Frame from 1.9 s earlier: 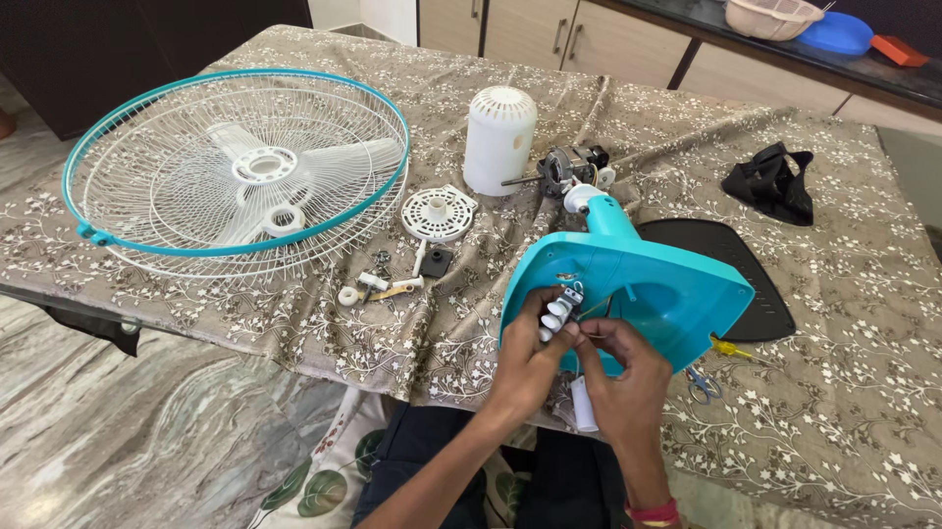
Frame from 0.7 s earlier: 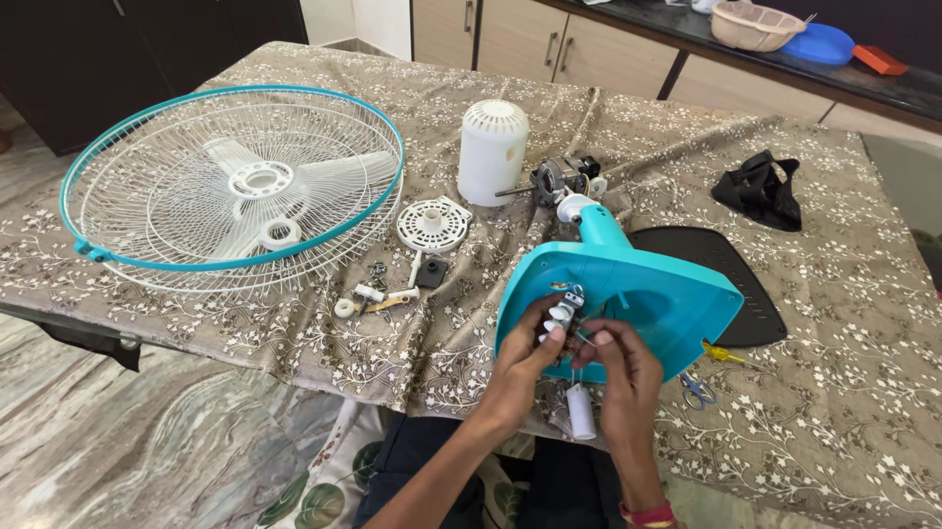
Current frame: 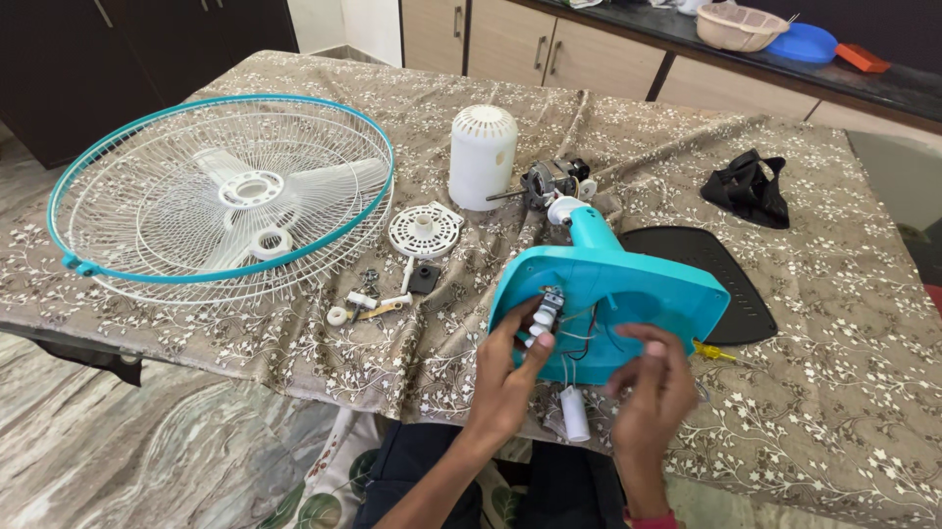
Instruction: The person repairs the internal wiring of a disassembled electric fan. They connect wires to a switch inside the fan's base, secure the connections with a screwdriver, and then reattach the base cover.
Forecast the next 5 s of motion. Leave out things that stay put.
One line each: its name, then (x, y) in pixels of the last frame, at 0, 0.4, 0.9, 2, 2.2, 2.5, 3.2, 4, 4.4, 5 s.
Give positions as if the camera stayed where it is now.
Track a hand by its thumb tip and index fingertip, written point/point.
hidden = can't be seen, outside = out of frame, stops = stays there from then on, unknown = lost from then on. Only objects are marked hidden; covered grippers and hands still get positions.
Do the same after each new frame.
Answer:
right hand: (653, 342)/(630, 333) (627, 355)/(641, 340) (619, 359)/(606, 352) (588, 342)/(588, 333) (579, 349)/(582, 337) (586, 347)/(588, 342) (589, 358)/(611, 335) (586, 346)/(582, 335) stops

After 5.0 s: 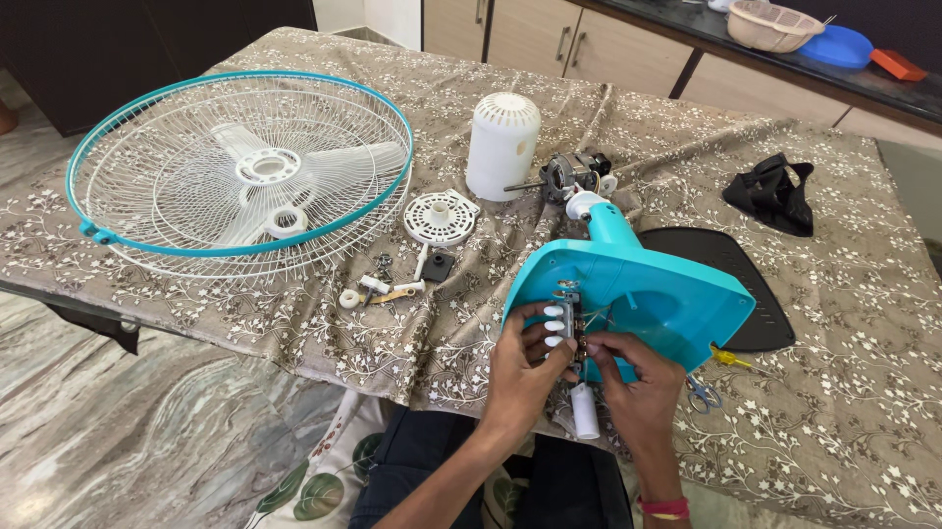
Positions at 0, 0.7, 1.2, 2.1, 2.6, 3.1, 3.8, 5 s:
black switch with white push buttons: (562, 325) (563, 325) (563, 325) (559, 333) (563, 326) (581, 352) (589, 355) (565, 319)
left hand: (575, 341)/(557, 307) (575, 343)/(556, 308) (572, 343)/(556, 310) (571, 344)/(554, 306) (567, 348)/(559, 309) (583, 396)/(561, 313) (571, 368)/(576, 315) (553, 330)/(547, 325)
right hand: (595, 346)/(592, 333) (595, 348)/(595, 336) (590, 350)/(593, 335) (583, 357)/(594, 341) (579, 349)/(596, 335) (593, 351)/(617, 347) (607, 363)/(604, 349) (580, 326)/(587, 319)

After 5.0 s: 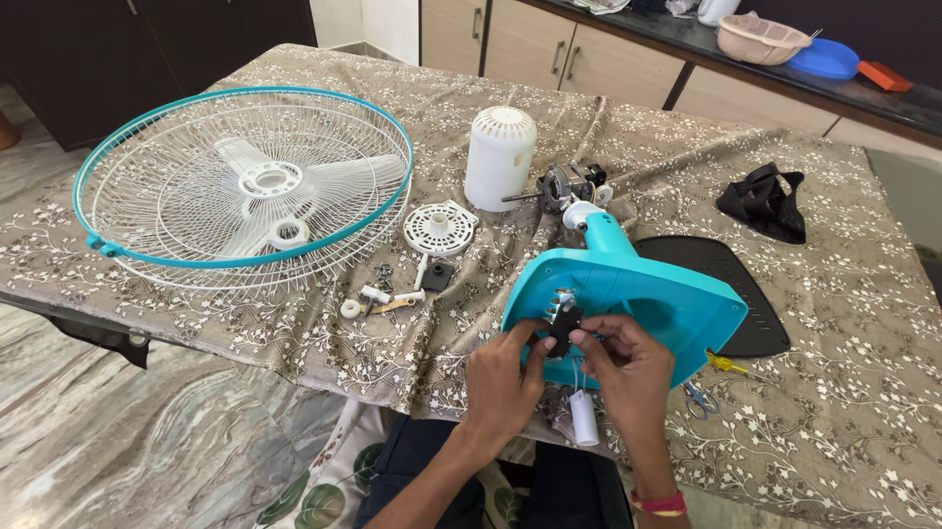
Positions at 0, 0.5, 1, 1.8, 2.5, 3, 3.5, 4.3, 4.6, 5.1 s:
left hand: (550, 337)/(544, 332) (551, 338)/(542, 329) (535, 333)/(515, 319) (557, 351)/(542, 311) stops
right hand: (577, 333)/(584, 326) (577, 328)/(582, 323) (579, 324)/(582, 319) (572, 322)/(575, 318) (579, 315)/(586, 307) (567, 323)/(597, 276) (565, 313)/(571, 283) (561, 303)/(573, 285) (578, 312)/(567, 285) (569, 309)/(577, 284)

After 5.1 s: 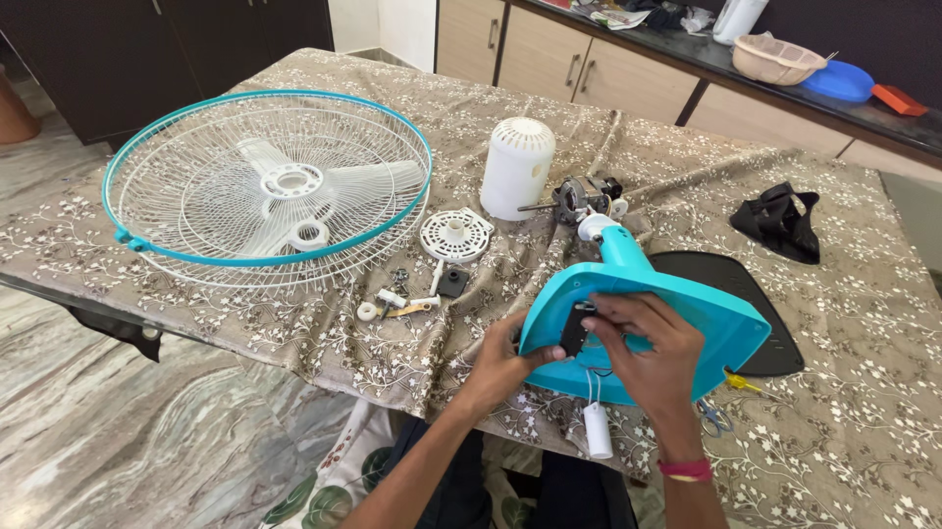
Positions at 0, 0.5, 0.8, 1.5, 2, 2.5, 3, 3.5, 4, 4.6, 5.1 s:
left hand: (564, 356)/(558, 324) (566, 357)/(557, 324) (566, 358)/(557, 323) (568, 359)/(560, 321) (572, 359)/(557, 324) (571, 364)/(558, 321) (559, 340)/(553, 316) (555, 344)/(548, 311) (474, 318)/(490, 313) (405, 331)/(410, 314) (444, 327)/(442, 324)
right hand: (587, 318)/(596, 293) (591, 319)/(602, 295) (614, 314)/(597, 295) (609, 306)/(605, 294) (611, 308)/(606, 285) (597, 331)/(607, 309) (605, 332)/(618, 306) (592, 378)/(598, 367) (615, 367)/(592, 370) (612, 369)/(594, 371) (604, 377)/(611, 367)

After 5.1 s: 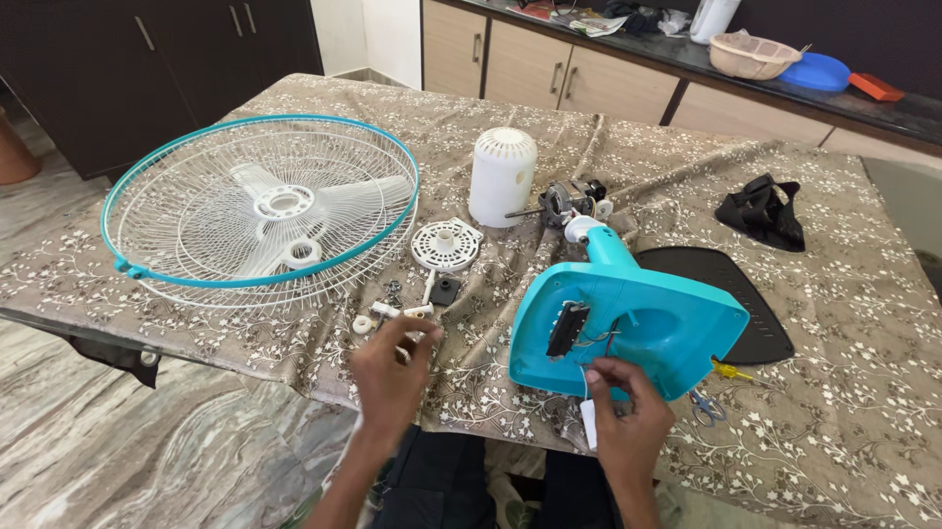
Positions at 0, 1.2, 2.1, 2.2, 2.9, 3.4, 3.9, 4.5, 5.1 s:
left hand: (434, 334)/(432, 331) (553, 342)/(535, 313) (574, 343)/(535, 302) (574, 344)/(535, 303) (574, 353)/(540, 306) stops
right hand: (592, 373)/(599, 363) (600, 336)/(613, 323) (576, 313)/(588, 309) (577, 315)/(589, 309) (576, 312)/(589, 302) (573, 311)/(582, 305) stops

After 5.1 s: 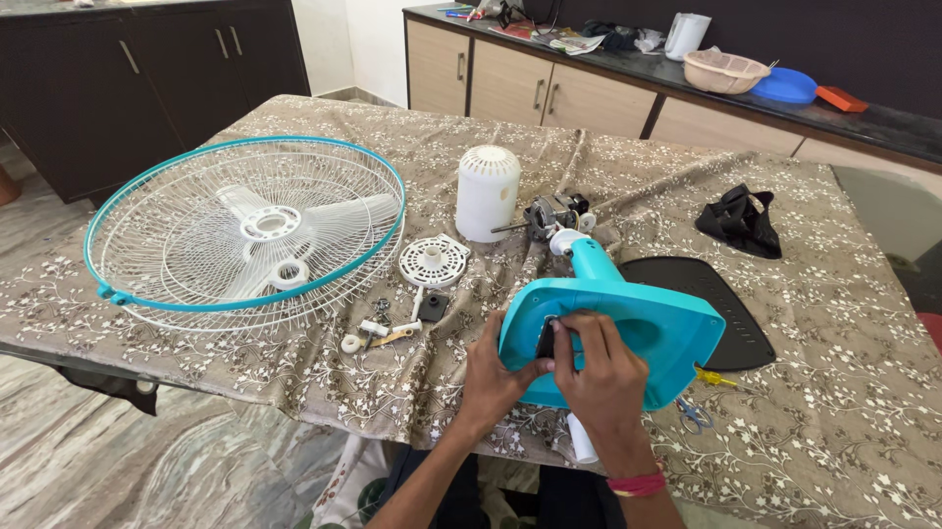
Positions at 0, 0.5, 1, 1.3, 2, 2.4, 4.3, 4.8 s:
yellow screwdriver: (717, 378) (717, 378) (717, 378) (717, 378) (717, 378) (718, 379) hidden (623, 360)
right hand: (560, 324)/(568, 324) (561, 318)/(573, 320) (564, 324)/(572, 321) (562, 318)/(573, 320) (784, 368)/(780, 347) (725, 392)/(720, 368) outside/(508, 528) (638, 370)/(651, 355)

